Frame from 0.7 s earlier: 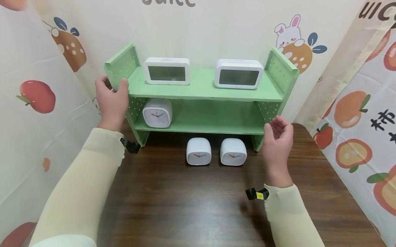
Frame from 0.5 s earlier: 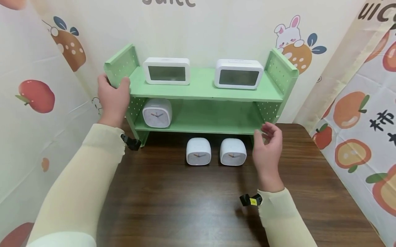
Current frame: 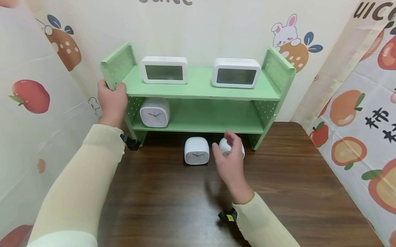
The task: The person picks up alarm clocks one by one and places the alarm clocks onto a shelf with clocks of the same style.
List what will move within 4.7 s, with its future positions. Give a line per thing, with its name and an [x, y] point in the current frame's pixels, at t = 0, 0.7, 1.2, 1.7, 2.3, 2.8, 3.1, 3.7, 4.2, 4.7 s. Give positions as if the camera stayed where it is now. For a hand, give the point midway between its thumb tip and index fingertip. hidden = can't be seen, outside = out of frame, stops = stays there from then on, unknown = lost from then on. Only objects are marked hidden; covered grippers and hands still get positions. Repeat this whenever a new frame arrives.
white square analog alarm clock: [197, 151] [197, 151] [196, 149] [196, 148] [196, 148] [195, 148] [195, 146] [199, 137] [201, 124] [201, 115]
right hand: [221, 138] [198, 146] [196, 147] [195, 149] [196, 148] [195, 148] [194, 146] [198, 136] [200, 123] [200, 114]

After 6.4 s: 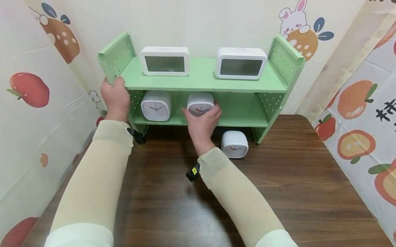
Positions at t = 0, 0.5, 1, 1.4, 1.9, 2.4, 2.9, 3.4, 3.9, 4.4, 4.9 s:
right hand: [199, 103] [205, 105] [221, 109] [236, 117] [238, 128] [240, 136] [238, 141] [236, 143] [235, 142] [235, 142] [235, 137]

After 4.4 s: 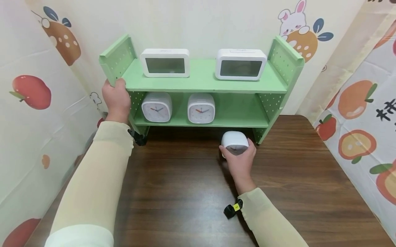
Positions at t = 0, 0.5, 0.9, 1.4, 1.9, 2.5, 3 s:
white square analog alarm clock: [235, 143] [235, 139] [239, 134] [241, 123] [241, 113] [240, 107] [238, 108]
right hand: [236, 142] [236, 138] [240, 133] [243, 121] [242, 110] [241, 100] [239, 103]

